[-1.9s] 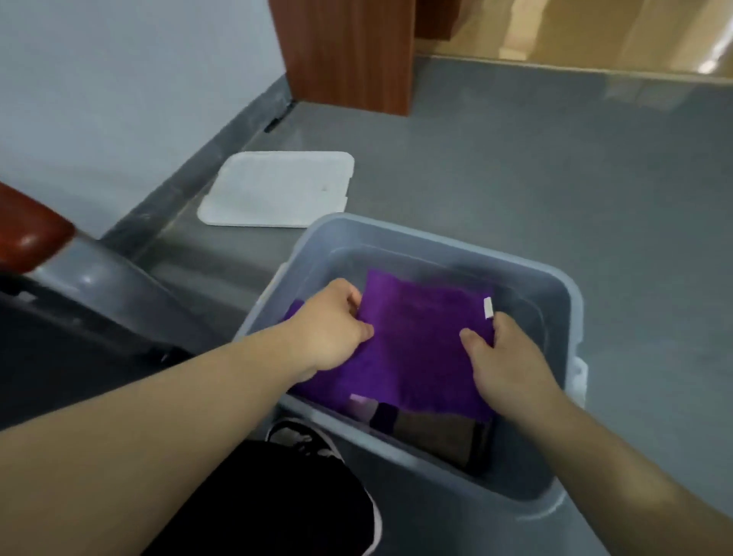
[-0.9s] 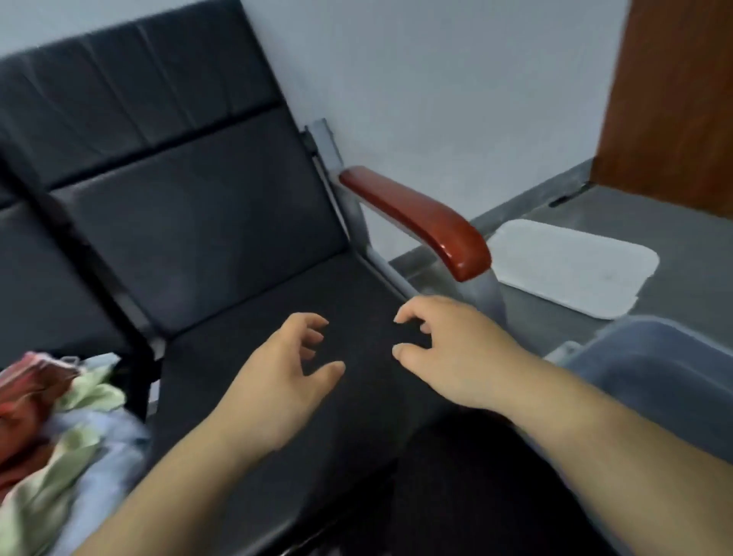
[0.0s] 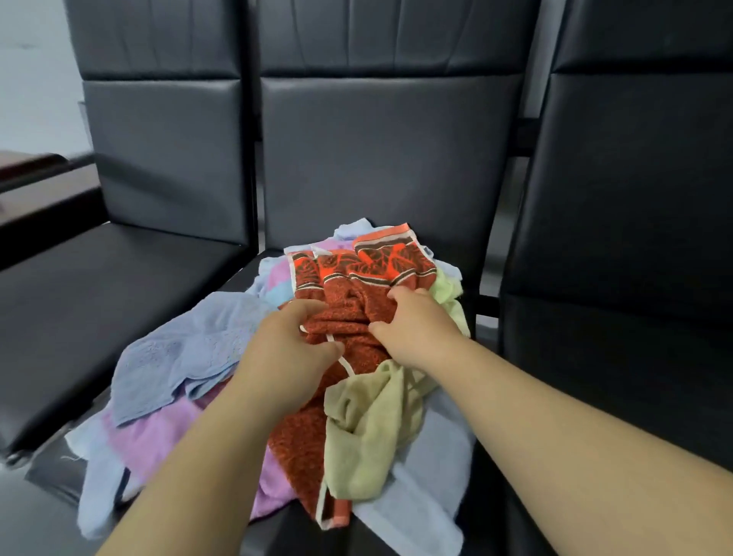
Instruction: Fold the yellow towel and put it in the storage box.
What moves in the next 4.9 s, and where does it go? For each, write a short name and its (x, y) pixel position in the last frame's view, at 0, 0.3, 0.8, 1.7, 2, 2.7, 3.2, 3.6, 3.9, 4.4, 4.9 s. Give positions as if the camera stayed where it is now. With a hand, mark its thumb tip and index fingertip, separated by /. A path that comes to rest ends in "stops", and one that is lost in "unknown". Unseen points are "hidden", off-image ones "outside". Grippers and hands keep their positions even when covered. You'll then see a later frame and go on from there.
pale yellow towel: (369, 426) (375, 428) (489, 391) outside (716, 522) (664, 514) (657, 498) (624, 506) (630, 500) (685, 385) (669, 446)
left hand: (340, 343)/(330, 304) (381, 405)/(372, 381) (452, 357)/(466, 346) outside (682, 453)/(689, 463) (665, 463)/(647, 471) (708, 467)/(617, 476) (627, 499)/(613, 492) (553, 423)/(545, 433) (575, 331)/(592, 333) (548, 411)/(538, 419)
right hand: (372, 321)/(387, 294) (394, 335)/(398, 315) (530, 372)/(531, 377) outside outside outside outside outside outside outside outside

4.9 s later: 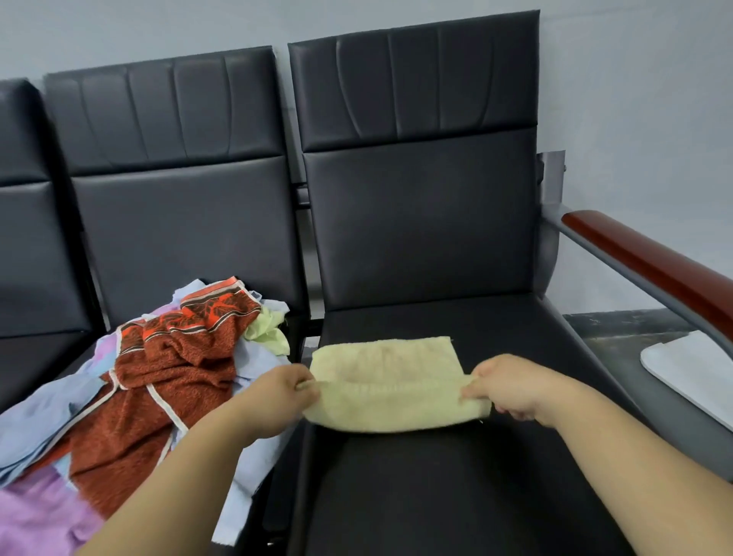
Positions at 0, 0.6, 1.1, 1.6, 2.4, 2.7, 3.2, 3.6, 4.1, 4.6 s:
pale yellow towel: (392, 384) (377, 408) (380, 474) (375, 467) (377, 461) (388, 461) (417, 428) (419, 424) (418, 467) (415, 448)
left hand: (314, 387)/(311, 396) (309, 391)/(319, 396) (289, 443)/(304, 460) (288, 436)/(290, 440) (302, 427)/(295, 426) (355, 446)/(354, 430) (395, 439)/(397, 414) (392, 507)/(415, 483) (370, 484)/(368, 467) (357, 407)/(359, 401)
right hand: (468, 396)/(480, 405) (446, 375)/(458, 376) (456, 429)/(453, 424) (435, 402)/(441, 411) (440, 403)/(446, 392) (434, 428)/(421, 418) (465, 468)/(456, 476) (449, 501)/(442, 466) (443, 464)/(441, 455) (429, 413)/(447, 403)

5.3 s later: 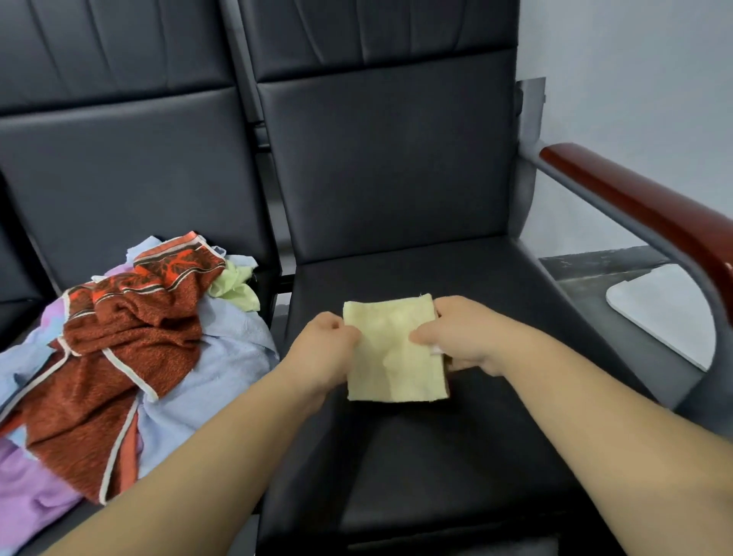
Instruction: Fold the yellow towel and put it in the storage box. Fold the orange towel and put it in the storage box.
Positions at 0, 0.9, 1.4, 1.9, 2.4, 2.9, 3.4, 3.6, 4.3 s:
pale yellow towel: (393, 351) outside outside hidden hidden hidden hidden hidden hidden
orange patterned towel: (120, 353) (120, 353) (120, 353) (120, 353) (120, 353) (99, 333) (158, 319) (243, 322) (384, 349)
left hand: (355, 336)/(353, 337) outside outside (390, 335)/(393, 296) (99, 356)/(82, 326) (102, 342)/(67, 290) (149, 302)/(157, 282) (231, 257)/(260, 255) (389, 425)/(366, 396)
right hand: (418, 337)/(412, 333) outside outside (439, 297)/(433, 277) (145, 332)/(145, 317) (122, 266)/(119, 269) (184, 257)/(192, 267) (271, 289)/(270, 289) (403, 390)/(395, 376)

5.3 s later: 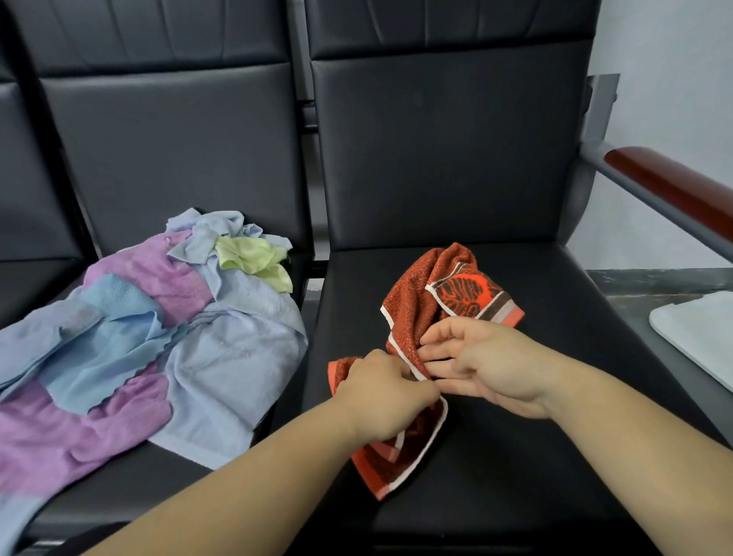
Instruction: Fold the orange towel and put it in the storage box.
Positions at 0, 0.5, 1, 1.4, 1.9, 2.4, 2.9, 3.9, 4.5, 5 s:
orange patterned towel: (412, 344) (411, 330) (404, 327) (421, 341) (414, 322) (437, 344) (425, 339) (420, 338) (421, 316) (418, 328)
left hand: (429, 389)/(401, 404) (386, 312)/(402, 329) (333, 302)/(348, 315) (375, 324)/(375, 297) (364, 315)/(365, 291) (380, 344)/(360, 365) (354, 335)/(340, 353) (399, 323)/(362, 323) (404, 349)/(391, 345) (355, 295)/(357, 289)
right hand: (459, 377)/(418, 346) (425, 406)/(409, 342) (413, 339)/(413, 346) (421, 319)/(440, 301) (361, 380)/(373, 352) (429, 313)/(411, 328) (476, 323)/(468, 322) (451, 352)/(465, 354) (455, 314)/(467, 330) (448, 374)/(459, 368)

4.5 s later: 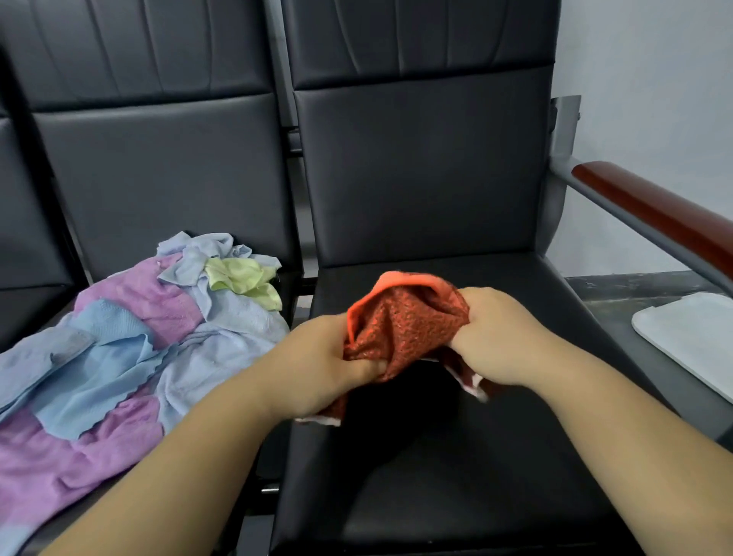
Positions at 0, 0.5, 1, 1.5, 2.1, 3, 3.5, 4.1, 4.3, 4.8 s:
orange patterned towel: (403, 328) (401, 339) (399, 336) (394, 338) (418, 282) (422, 284) (419, 202) (410, 389) (408, 406) (402, 454)
left hand: (385, 360)/(373, 356) (338, 310)/(339, 305) (344, 307)/(349, 301) (338, 308)/(346, 295) (326, 247)/(338, 228) (332, 237)/(337, 197) (312, 184)/(311, 176) (349, 363)/(342, 358) (342, 365)/(332, 368) (318, 357)/(306, 371)
right hand: (434, 324)/(445, 339) (430, 382)/(441, 376) (429, 377)/(421, 353) (436, 381)/(431, 362) (480, 301)/(473, 264) (488, 206)/(494, 204) (496, 175)/(502, 173) (462, 357)/(463, 350) (462, 371)/(470, 368) (468, 369)/(484, 373)

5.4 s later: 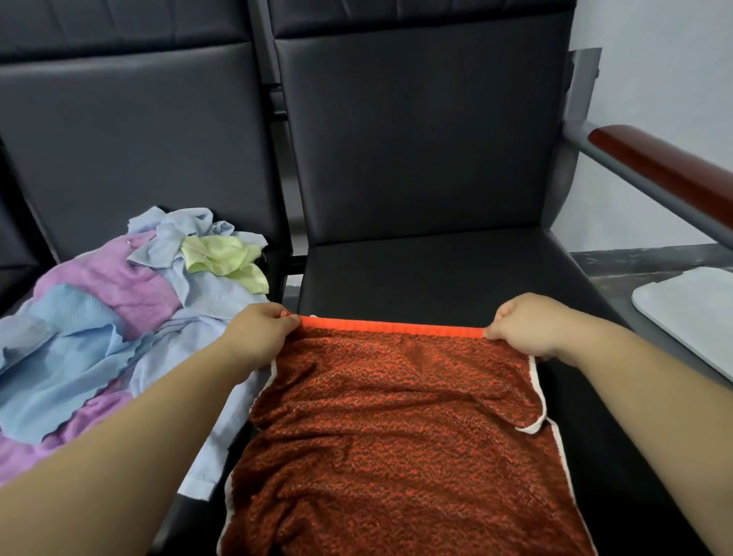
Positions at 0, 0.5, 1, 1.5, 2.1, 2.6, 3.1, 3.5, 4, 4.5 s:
orange patterned towel: (401, 441) (401, 439) (399, 434) (397, 351) (396, 316) (409, 347) (406, 341) (407, 340) (414, 340) (415, 330)
left hand: (296, 314)/(290, 335) (304, 321)/(291, 321) (289, 321)/(286, 317) (251, 267)/(259, 257) (247, 324)/(249, 329) (265, 301)/(267, 309) (291, 295)/(285, 299) (324, 312)/(323, 305) (381, 345)/(360, 312) (410, 407)/(424, 398)
right hand: (484, 334)/(496, 345) (484, 335)/(502, 335) (498, 348)/(498, 346) (498, 244)/(496, 240) (526, 301)/(532, 311) (513, 280)/(512, 296) (496, 277)/(502, 286) (489, 300)/(493, 292) (455, 405)/(459, 395) (460, 420)/(458, 387)

